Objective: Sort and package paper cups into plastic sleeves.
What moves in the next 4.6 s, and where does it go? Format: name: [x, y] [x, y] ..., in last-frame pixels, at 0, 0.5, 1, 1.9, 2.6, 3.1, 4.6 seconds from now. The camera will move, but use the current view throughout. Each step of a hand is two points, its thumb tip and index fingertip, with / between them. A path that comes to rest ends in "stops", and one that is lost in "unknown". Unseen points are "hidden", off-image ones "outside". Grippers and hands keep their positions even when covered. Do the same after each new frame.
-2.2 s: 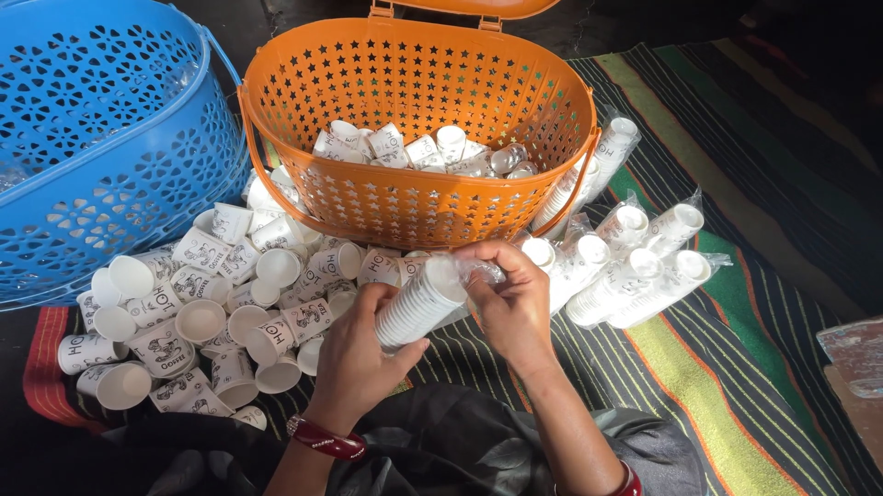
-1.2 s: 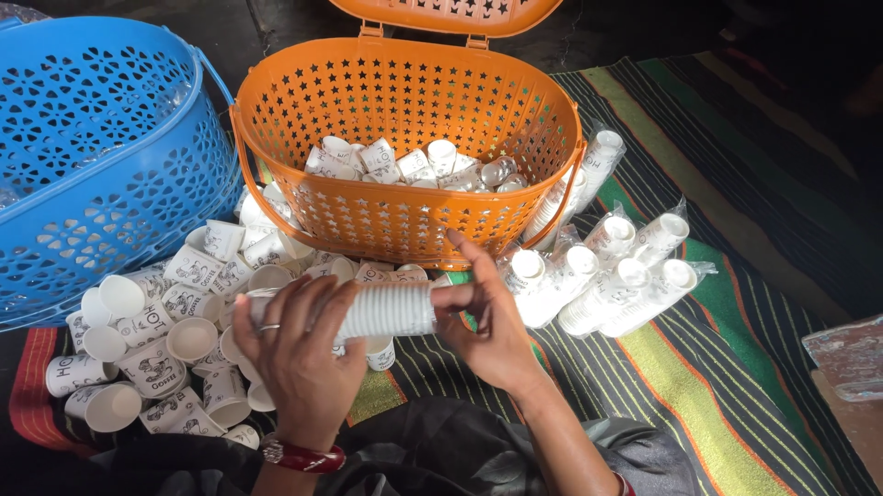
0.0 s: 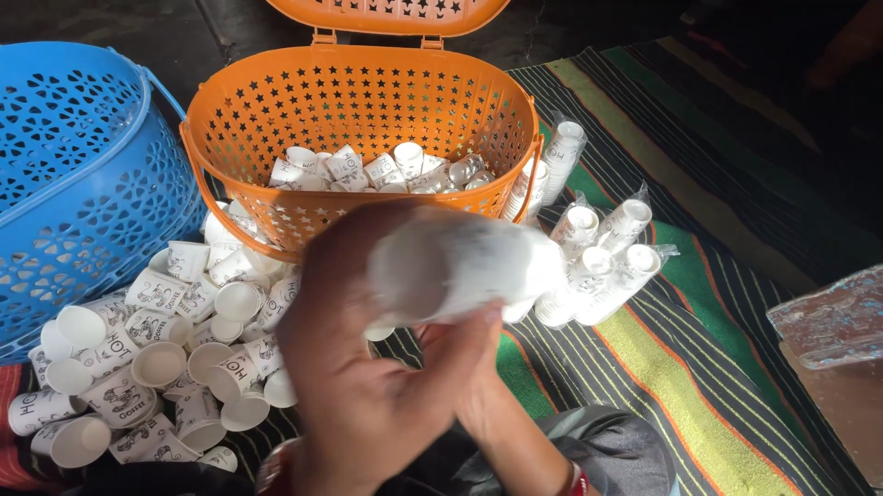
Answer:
stack of paper cups in plastic sleeve: [466, 269] [641, 334] [638, 346] [615, 361] stops
short stack of white paper cups: hidden hidden hidden hidden hidden [389, 284] [386, 314]
left hand: [485, 304]/[420, 226] [646, 356]/[657, 302] [631, 350]/[652, 311] [364, 150]/[359, 141] [361, 160]/[357, 163] [369, 281]/[369, 282] [429, 168]/[436, 168]
right hand: [500, 276]/[452, 263] [416, 295]/[390, 314] [414, 292]/[391, 310] [391, 296]/[379, 313] [388, 288]/[380, 305] [350, 329]/[378, 268] [351, 327]/[368, 295]

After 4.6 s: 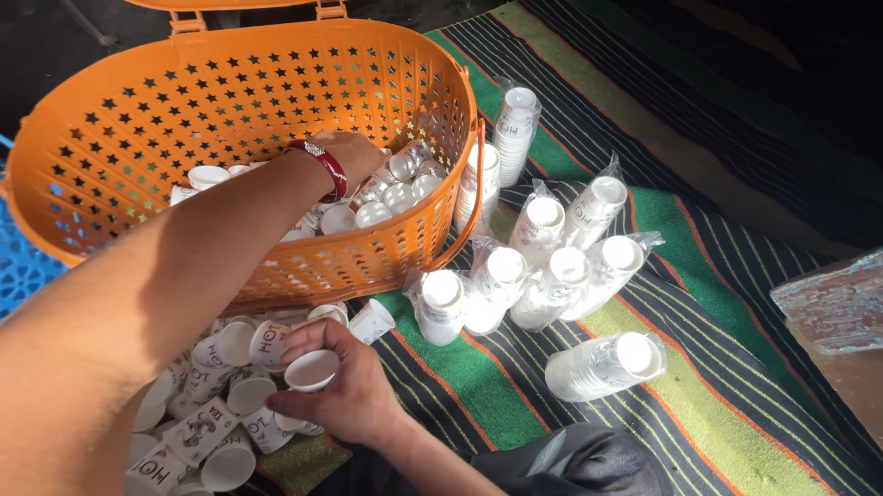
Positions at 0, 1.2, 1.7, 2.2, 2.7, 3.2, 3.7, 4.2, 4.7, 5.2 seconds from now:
short stack of white paper cups: [313, 375] [311, 356] stops
white printed paper cup: hidden hidden hidden hidden [342, 184] [294, 298] [316, 338] hidden hidden hidden
left hand: [355, 170]/[366, 167] [300, 405]/[319, 369] [352, 203]/[337, 190] [345, 182]/[358, 182] [319, 182]/[353, 169] [292, 278]/[308, 269] [288, 328]/[297, 302] [316, 249]/[303, 232] [349, 227]/[361, 204] [352, 223]/[365, 219]
right hand: [266, 405]/[289, 354] [290, 369]/[308, 308] [282, 388]/[301, 329] [277, 387]/[294, 338] [280, 385]/[297, 338] [280, 378]/[305, 318] [271, 376]/[307, 313] [278, 376]/[306, 319] [282, 383]/[304, 327] [282, 383]/[302, 330]

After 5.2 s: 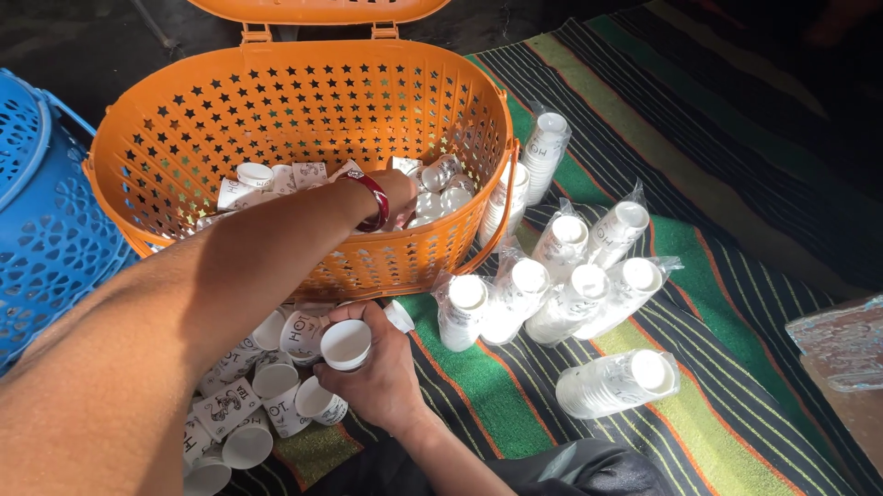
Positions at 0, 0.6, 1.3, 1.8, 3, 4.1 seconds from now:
white printed paper cup: hidden [347, 225] [348, 338] hidden hidden hidden
left hand: [383, 225]/[396, 222] [324, 204]/[346, 199] [330, 315]/[331, 312] [386, 213]/[374, 210] [341, 220]/[370, 179] [396, 195]/[406, 184]

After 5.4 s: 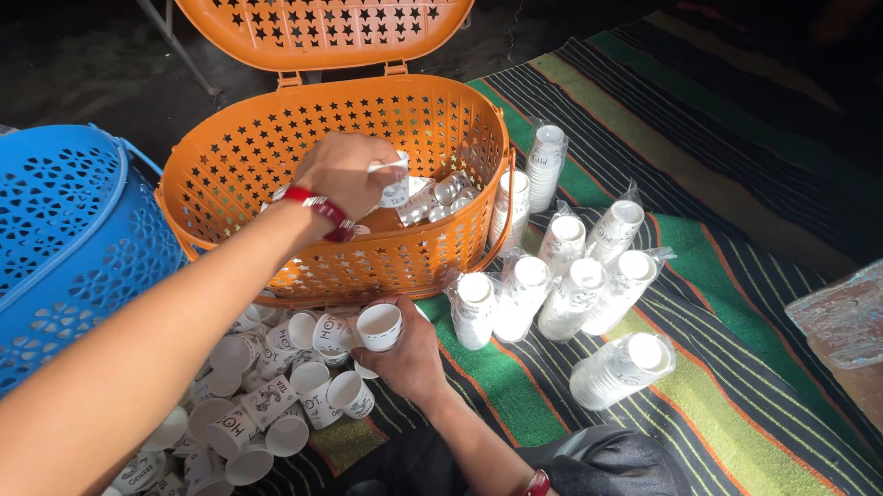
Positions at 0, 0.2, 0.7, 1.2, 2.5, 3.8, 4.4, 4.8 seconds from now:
white printed paper cup: [390, 180] [376, 231] [374, 320] hidden hidden hidden hidden hidden
left hand: [400, 173]/[394, 168] [367, 237]/[387, 198] [365, 329]/[390, 296] [396, 298]/[391, 298] [390, 172]/[394, 170] [451, 211]/[449, 203] [444, 231]/[456, 223] [426, 237]/[437, 230]
right hand: [351, 356]/[374, 310] [350, 353]/[376, 305] [350, 349]/[375, 306] [370, 321]/[384, 302] [355, 348]/[383, 302] stops

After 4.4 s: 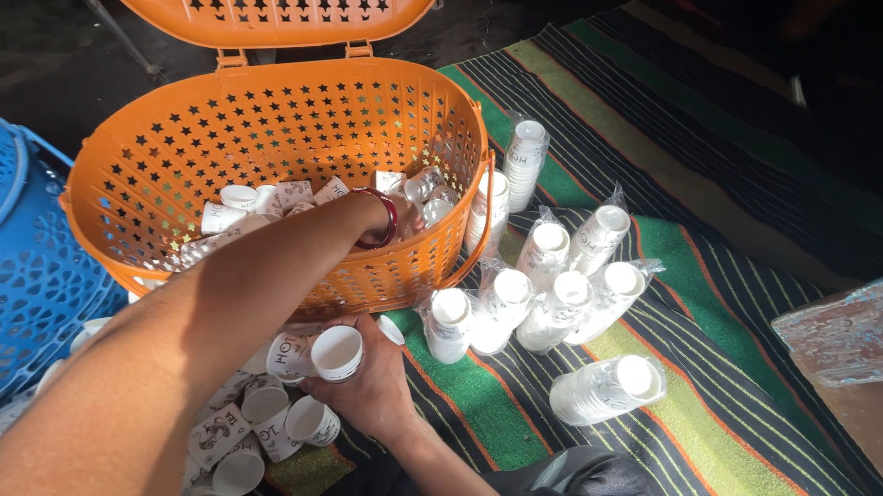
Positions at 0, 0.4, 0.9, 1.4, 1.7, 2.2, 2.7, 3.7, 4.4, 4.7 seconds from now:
short stack of white paper cups: [338, 354] [340, 353] [338, 352] [332, 358] [331, 353] [328, 359] [336, 353] [334, 350] [348, 339] [332, 353]
white printed paper cup: hidden hidden [329, 171] [309, 333] [321, 342] hidden hidden hidden hidden hidden
white printed paper cup: hidden hidden hidden hidden hidden hidden hidden [294, 212] [335, 337] hidden
left hand: [410, 233]/[424, 224] [390, 240]/[403, 232] [321, 159]/[331, 138] [283, 344]/[301, 328] [300, 353]/[327, 320] [389, 185]/[385, 186] [427, 235]/[425, 192] [304, 229]/[282, 194] [348, 369]/[344, 322] [390, 190]/[380, 183]
right hand: [301, 387]/[332, 333] [306, 385]/[333, 331] [301, 385]/[330, 330] [298, 388]/[332, 336] [299, 386]/[333, 332] [295, 395]/[324, 339] [305, 388]/[333, 334] [300, 387]/[329, 336] [316, 358]/[335, 324] [296, 385]/[330, 335]

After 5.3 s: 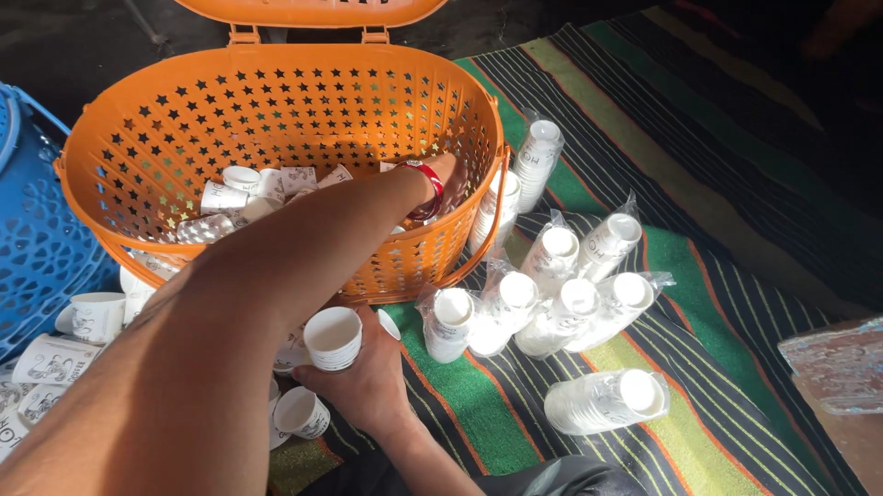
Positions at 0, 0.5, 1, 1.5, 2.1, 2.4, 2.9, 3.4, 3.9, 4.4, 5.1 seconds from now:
white printed paper cup: hidden [433, 175] [312, 299] [325, 335] hidden hidden hidden hidden hidden hidden hidden
white printed paper cup: hidden hidden hidden hidden hidden hidden hidden [441, 193] [301, 324] hidden hidden
left hand: [445, 214]/[450, 199] [430, 160]/[444, 158] [285, 274]/[308, 260] [321, 295]/[312, 293] [441, 228]/[451, 210] [449, 224]/[456, 211] [456, 213]/[458, 210] [441, 187]/[451, 178] [273, 295]/[291, 284] [373, 189]/[377, 183] [433, 232]/[444, 216]

